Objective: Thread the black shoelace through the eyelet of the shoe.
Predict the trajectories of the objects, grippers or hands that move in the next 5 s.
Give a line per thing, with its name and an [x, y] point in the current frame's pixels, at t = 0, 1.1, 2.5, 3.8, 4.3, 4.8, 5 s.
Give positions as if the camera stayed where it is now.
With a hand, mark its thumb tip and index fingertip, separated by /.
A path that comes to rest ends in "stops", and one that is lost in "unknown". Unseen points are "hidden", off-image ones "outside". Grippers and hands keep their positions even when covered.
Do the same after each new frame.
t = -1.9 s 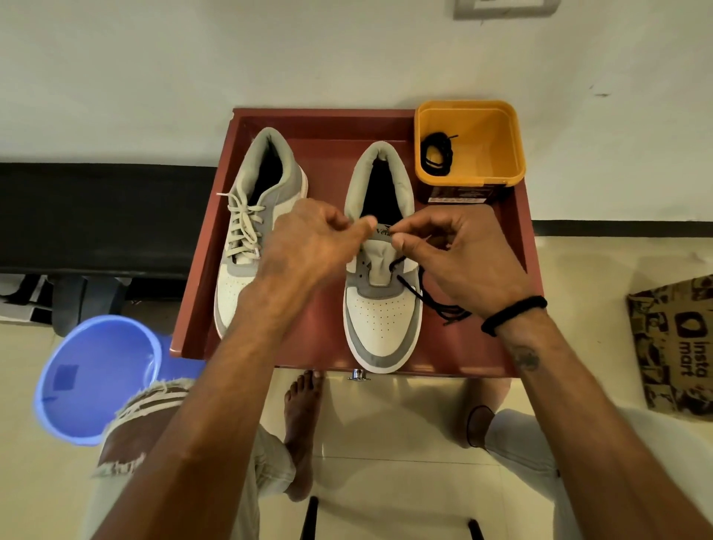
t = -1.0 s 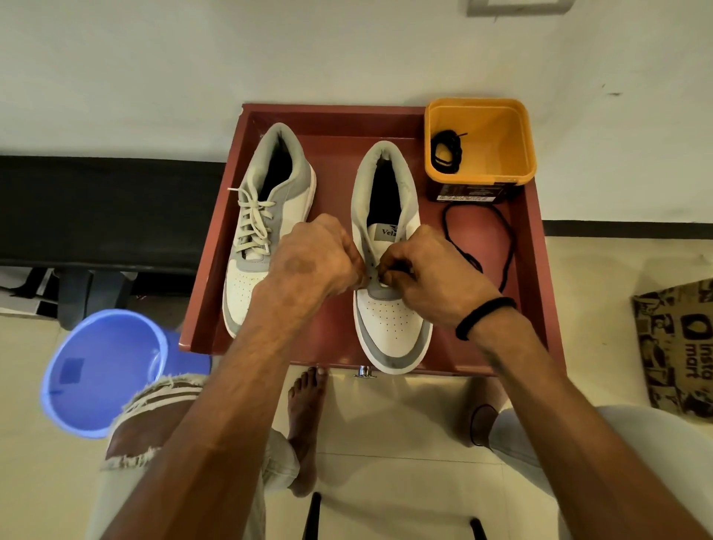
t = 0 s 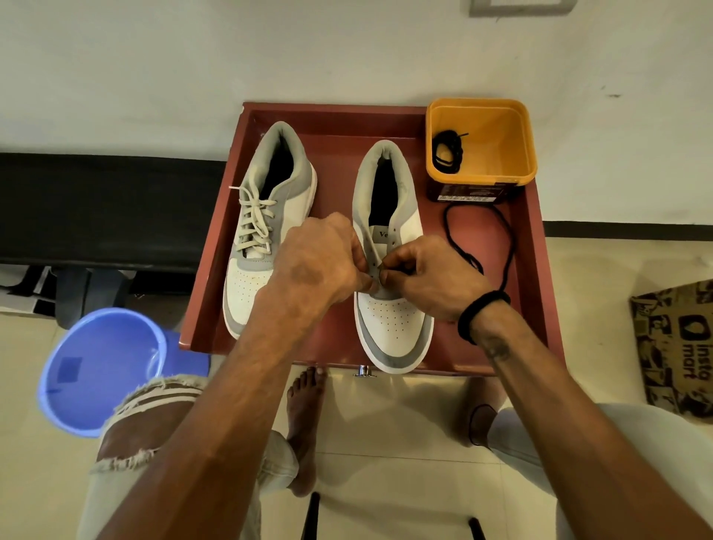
black shoelace: [472, 262] [370, 260] [356, 228] [349, 232] [349, 225] [360, 219] [358, 246]
left hand: [383, 285]/[363, 269] [346, 195]/[309, 215] [344, 175]/[341, 189] [337, 210]/[333, 204] [349, 157]/[347, 167] [370, 253]/[364, 246] [351, 226]/[351, 226]
right hand: [382, 271]/[376, 282] [378, 297]/[387, 256] [381, 295]/[396, 258] [380, 294]/[395, 260] [392, 290]/[388, 234] [393, 293]/[394, 261] [404, 288]/[391, 256]

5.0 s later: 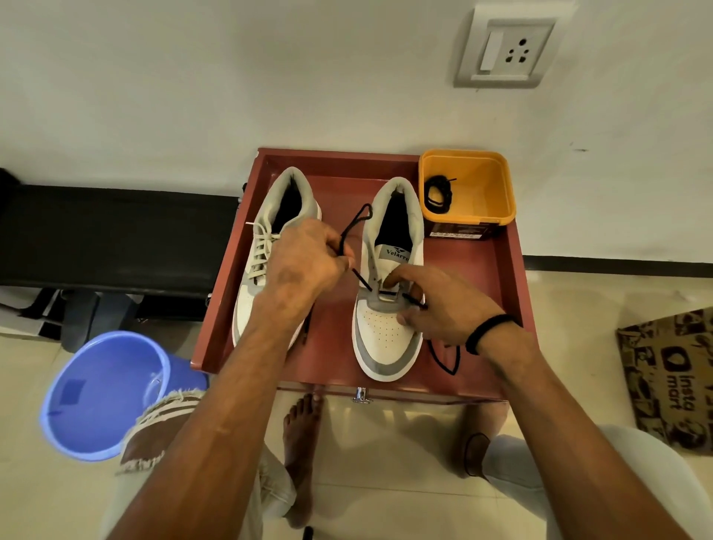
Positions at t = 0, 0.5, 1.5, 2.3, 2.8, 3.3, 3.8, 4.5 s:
black shoelace: [359, 276] [419, 267] [408, 294] [448, 260] [442, 291] [419, 303] [426, 304] [374, 261]
left hand: [352, 259]/[352, 259] [395, 192]/[398, 212] [371, 185]/[379, 195] [463, 289]/[437, 339] [376, 175]/[402, 211] [399, 230]/[411, 230] [395, 231]/[404, 225] [354, 187]/[378, 188]
right hand: [400, 315]/[388, 285] [484, 204]/[463, 162] [443, 245]/[454, 236] [451, 222]/[427, 223] [433, 216]/[411, 234] [485, 188]/[480, 189] [476, 190]/[477, 187] [376, 267]/[373, 267]

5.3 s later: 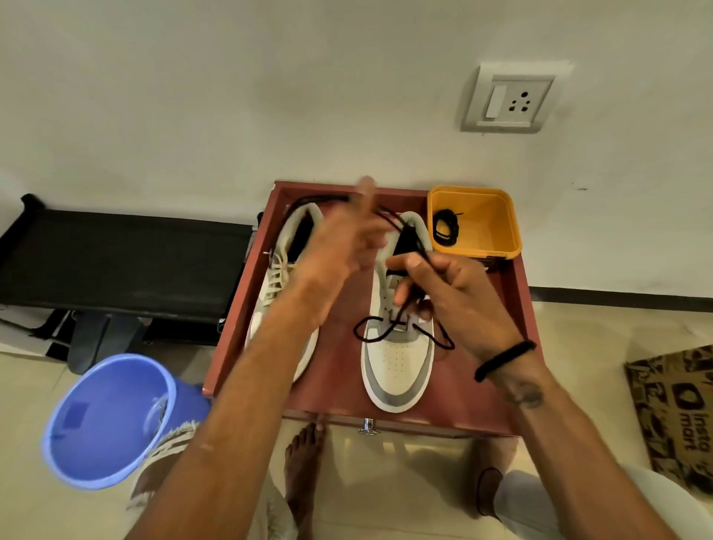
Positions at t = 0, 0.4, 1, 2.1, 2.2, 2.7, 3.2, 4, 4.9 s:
black shoelace: [403, 306] [389, 256] [313, 291] [382, 274] [426, 329] [422, 346] [442, 353] [431, 351] [394, 332]
white and grey sneaker: [399, 317] [399, 317] [387, 314] [400, 333] stops
left hand: [372, 191]/[388, 217] [313, 181]/[347, 192] [173, 191]/[215, 178] [353, 199]/[344, 209] [416, 232]/[422, 276] [419, 249]/[417, 217] [385, 231]/[386, 236] [404, 259]/[414, 253] [396, 330]/[380, 324]
right hand: [410, 257]/[391, 271] [409, 284]/[408, 298] [386, 376]/[397, 302] [415, 310]/[402, 282] [428, 280]/[414, 266] [428, 284]/[442, 255] [527, 244]/[521, 245] [444, 274]/[441, 262] [403, 325]/[402, 333]

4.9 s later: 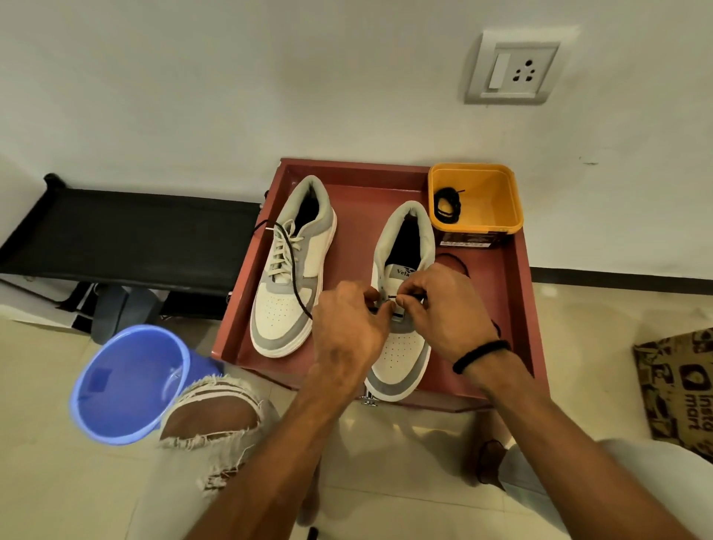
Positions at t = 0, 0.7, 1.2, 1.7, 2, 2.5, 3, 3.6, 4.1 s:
black shoelace: [392, 301] [391, 298] [380, 286] [392, 273] [379, 262] [402, 276] [379, 257] [390, 272] [394, 272]
white and grey sneaker: [400, 301] [405, 292] [404, 274] [399, 267] stops
left hand: [394, 299]/[379, 293] [389, 292]/[383, 285] [382, 273]/[380, 272] [374, 253]/[374, 260] [317, 203]/[327, 203] [395, 270]/[378, 270] [315, 172]/[308, 173] [379, 254]/[369, 257] [365, 250]/[365, 242]
right hand: [401, 294]/[400, 302] [402, 290]/[402, 301] [396, 269]/[394, 281] [389, 280]/[402, 271] [399, 304]/[414, 274] [398, 303]/[409, 270] stops

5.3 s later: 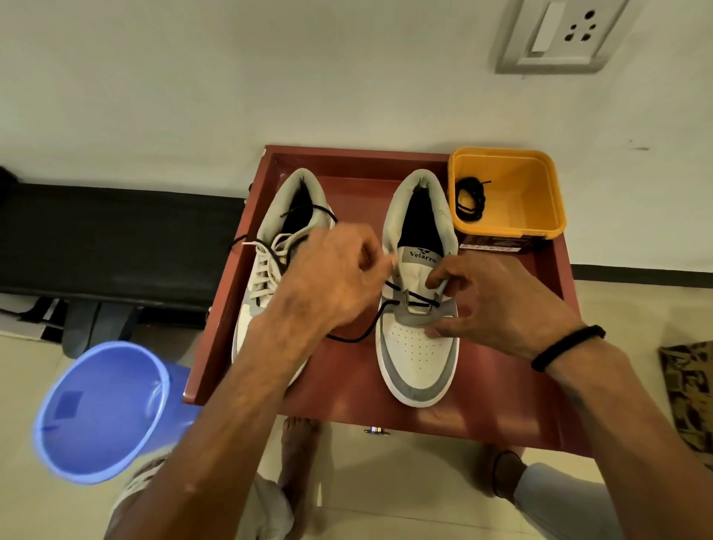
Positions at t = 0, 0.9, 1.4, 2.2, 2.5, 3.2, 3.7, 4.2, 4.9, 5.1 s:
black shoelace: [401, 292] [429, 236] [400, 207] [419, 232] [448, 246] [427, 257] [421, 293] [422, 296] [425, 299] [426, 290]
white and grey sneaker: [418, 289] [433, 296] stops
left hand: [399, 251]/[377, 266] [446, 229]/[433, 219] [349, 211]/[344, 206] [417, 232]/[393, 208] [438, 249]/[445, 234] [445, 252]/[446, 238] [425, 268]/[427, 255] [428, 282]/[435, 267] [426, 285]/[434, 269] [429, 289]/[433, 273]
right hand: [425, 335]/[427, 286] [423, 279]/[415, 235] [570, 186]/[581, 186] [493, 232]/[487, 224] [470, 244]/[473, 240] [455, 256]/[462, 241] [464, 294]/[439, 261] [462, 289]/[439, 259] [446, 295]/[454, 265] [451, 291]/[455, 272]

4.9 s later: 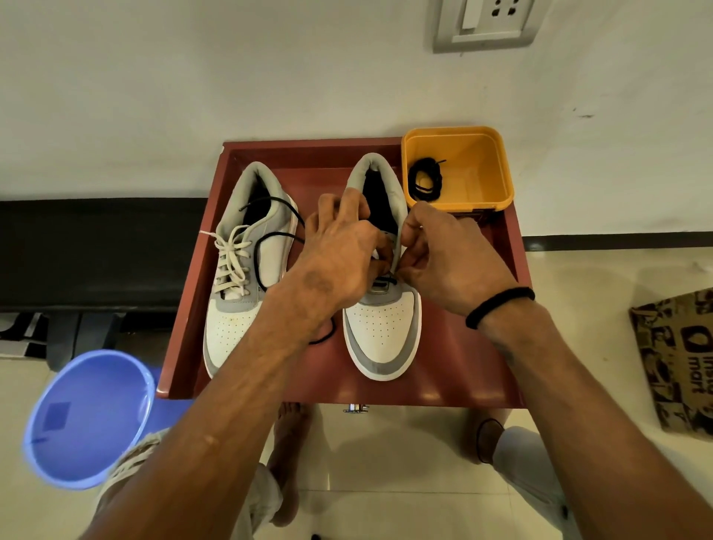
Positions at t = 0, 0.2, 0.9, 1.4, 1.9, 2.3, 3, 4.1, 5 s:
black shoelace: [383, 278] [382, 269] [405, 260] [396, 262] [403, 258] [412, 266] [407, 257] [416, 246] [431, 213]
white and grey sneaker: [380, 269] [381, 269] [382, 270] [382, 269] [382, 269] [382, 270] [379, 270] [376, 273] [373, 294]
left hand: [382, 264]/[389, 249] [385, 268]/[388, 253] [389, 269]/[386, 257] [389, 269]/[384, 252] [389, 270]/[385, 257] [389, 273]/[382, 257] [378, 280]/[377, 230] [356, 275]/[374, 220] [436, 236]/[439, 247]
right hand: [402, 273]/[403, 243] [405, 268]/[405, 249] [472, 170]/[493, 154] [401, 264]/[404, 255] [412, 239]/[410, 247] [421, 212]/[424, 211] [451, 183]/[448, 187] [510, 140]/[507, 157] [465, 180]/[464, 187]

